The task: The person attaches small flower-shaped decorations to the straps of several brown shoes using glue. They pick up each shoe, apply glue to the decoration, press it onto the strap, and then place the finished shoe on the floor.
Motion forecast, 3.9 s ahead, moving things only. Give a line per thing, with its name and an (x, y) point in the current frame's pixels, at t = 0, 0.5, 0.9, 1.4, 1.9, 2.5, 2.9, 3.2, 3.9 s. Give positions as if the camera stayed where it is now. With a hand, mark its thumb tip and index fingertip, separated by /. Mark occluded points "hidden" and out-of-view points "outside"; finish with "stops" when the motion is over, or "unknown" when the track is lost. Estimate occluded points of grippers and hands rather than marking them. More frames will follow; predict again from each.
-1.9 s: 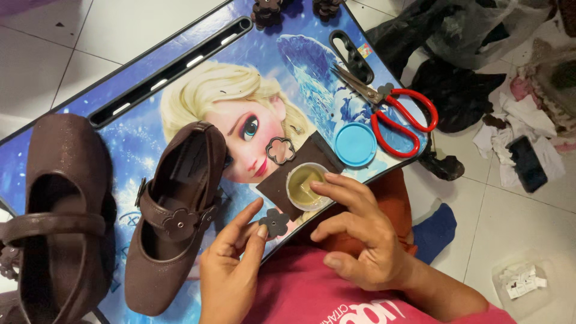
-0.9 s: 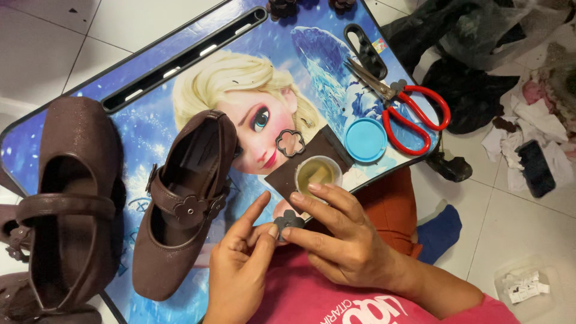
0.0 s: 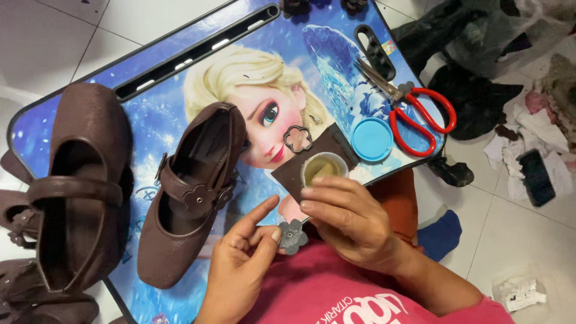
brown Mary Jane shoe: (191, 195) (191, 195) (195, 191) (205, 208) (209, 208) (211, 208) (213, 205) (214, 202) (214, 189)
brown flower decoration: (292, 235) (278, 216) (264, 207) (253, 208) (256, 208) (255, 208) (253, 206) (255, 205) (239, 209)
left hand: (278, 235)/(277, 199) (190, 217)/(196, 212) (183, 174)/(159, 159) (221, 213)/(203, 187) (228, 212)/(205, 187) (248, 216)/(205, 186) (249, 213)/(204, 182) (250, 208)/(213, 180) (216, 176)/(184, 156)
right hand: (313, 220)/(308, 204) (300, 213)/(294, 179) (288, 202)/(282, 151) (266, 196)/(254, 144) (270, 196)/(264, 154) (268, 198)/(263, 157) (267, 201)/(263, 159) (268, 199)/(263, 161) (284, 213)/(279, 168)

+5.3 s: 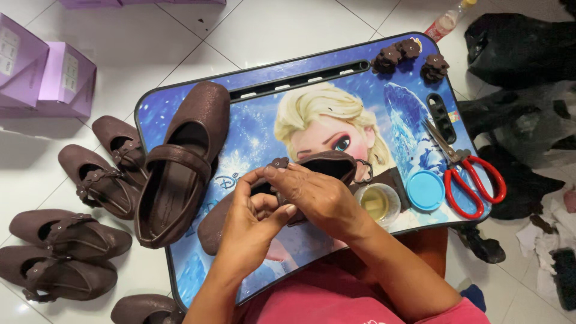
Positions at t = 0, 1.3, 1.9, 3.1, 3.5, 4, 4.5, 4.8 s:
brown Mary Jane shoe: (270, 196) (274, 180) (274, 169) (281, 188) (286, 186) (273, 204) (275, 209) (274, 209)
left hand: (292, 209)/(268, 173) (286, 202)/(277, 170) (322, 168)/(298, 157) (271, 200)/(233, 161) (263, 190)/(236, 154) outside outside outside
right hand: (285, 199)/(270, 172) (302, 206)/(312, 178) (302, 189)/(307, 170) (313, 232)/(357, 218) (316, 242)/(357, 222) (286, 276)/(305, 255) (281, 269)/(291, 257) (281, 269)/(281, 261)

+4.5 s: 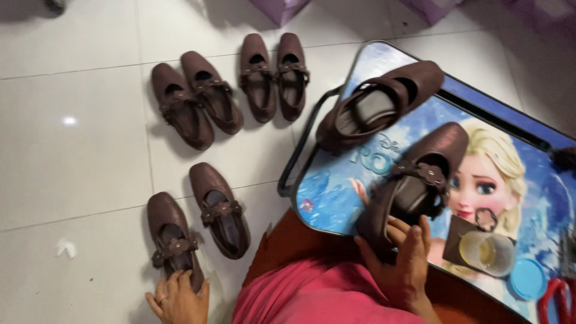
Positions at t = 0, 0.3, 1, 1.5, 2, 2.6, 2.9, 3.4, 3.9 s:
brown Mary Jane shoe: (416, 189) (415, 189) (435, 191) (273, 139) (182, 146) (144, 129) stops
brown Mary Jane shoe: (174, 243) (171, 240) (110, 165) stops
left hand: (212, 280)/(190, 265) (207, 264)/(187, 253) (148, 180)/(129, 171) (252, 254)/(251, 198) (172, 192)/(168, 179) (146, 143)/(150, 149) (160, 168)/(162, 177) (277, 135)/(278, 137) (365, 152)/(362, 108)
right hand: (360, 238)/(420, 230) (359, 238)/(409, 226) (377, 240)/(425, 228) (302, 254)/(278, 258) (301, 226)/(302, 200) (334, 223)/(369, 200) (330, 221)/(364, 195) (345, 231)/(391, 212) (439, 282)/(516, 290)

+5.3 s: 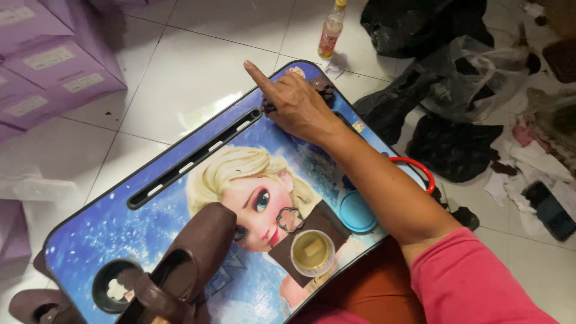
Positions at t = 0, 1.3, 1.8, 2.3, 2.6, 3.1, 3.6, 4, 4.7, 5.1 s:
brown Mary Jane shoe: (178, 270) (145, 306) (168, 287) (166, 288) (161, 293) (153, 302) stops
brown flower decoration: hidden hidden hidden hidden hidden hidden hidden (261, 202) (285, 264) (289, 288)
small stack of brown flower decorations: hidden hidden (272, 104) (273, 108) (276, 190) (281, 188) (286, 186) (279, 188) stops
left hand: (186, 292)/(175, 274) outside/(141, 319) (190, 306)/(175, 300) (199, 300)/(169, 302) (194, 316)/outside (289, 199)/(288, 181) (285, 186)/(283, 179) (247, 201)/(256, 193) (272, 269)/(267, 248) (277, 294)/(266, 259)
right hand: (270, 106)/(247, 58) (283, 112)/(243, 76) (282, 105)/(250, 64) (277, 86)/(249, 53) (289, 185)/(257, 156) (318, 271)/(320, 242) (301, 285)/(310, 248) (311, 297)/(328, 268) (329, 310)/(313, 292) (307, 299)/(290, 288)

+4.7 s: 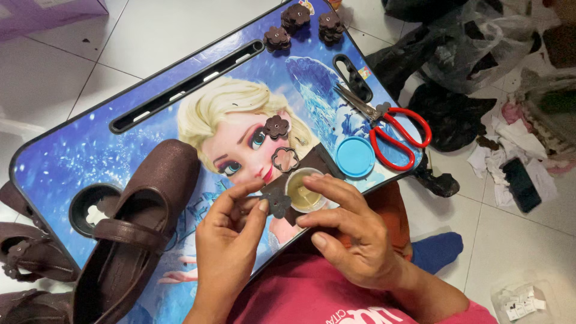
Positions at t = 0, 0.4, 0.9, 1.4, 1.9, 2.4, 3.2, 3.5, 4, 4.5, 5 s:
brown Mary Jane shoe: (135, 234) (135, 234) (135, 234) (135, 234) (145, 221) (188, 237) (175, 239) (177, 239) (185, 233) (187, 234) (205, 253)
brown flower decoration: (277, 202) (280, 222) (275, 228) (282, 237) (246, 238) (194, 284) (169, 275) (168, 271) (170, 258) (174, 264) hidden
left hand: (264, 205)/(260, 185) (269, 226)/(259, 193) (262, 229)/(249, 196) (266, 234)/(259, 202) (178, 244)/(141, 247) (184, 284)/(173, 266) (185, 278)/(176, 275) (180, 268)/(174, 286) (163, 262)/(161, 268) (176, 262)/(163, 278) (235, 289)/(211, 284)
right hand: (320, 240)/(306, 223) (299, 231)/(284, 216) (300, 238)/(283, 224) (297, 228)/(293, 217) (267, 236)/(262, 189) (212, 280)/(172, 229) (186, 266)/(131, 231) (183, 266)/(130, 229) (258, 265)/(228, 216) (302, 266)/(287, 221) (321, 248)/(319, 206)

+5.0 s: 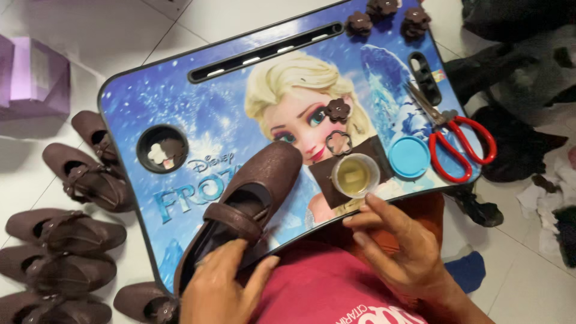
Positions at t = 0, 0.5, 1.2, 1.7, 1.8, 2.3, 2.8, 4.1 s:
brown Mary Jane shoe: (241, 214) (216, 200) (199, 188) (193, 191) stops
brown flower decoration: hidden hidden (349, 124) (296, 215) (292, 214) (284, 226) (295, 213) (302, 224)
left hand: (265, 253)/(243, 243) (198, 209)/(185, 196) (236, 200)/(206, 183) (287, 203)/(294, 203) (283, 203)/(288, 201) (286, 231)/(284, 215) (283, 216)/(287, 191) (286, 221)/(287, 192)
right hand: (358, 235)/(371, 190) (339, 113)/(346, 56) (360, 120)/(394, 52) (368, 223)/(358, 164) (367, 234)/(362, 179) (331, 205)/(347, 171) (344, 218)/(362, 203) (329, 250)/(313, 233)

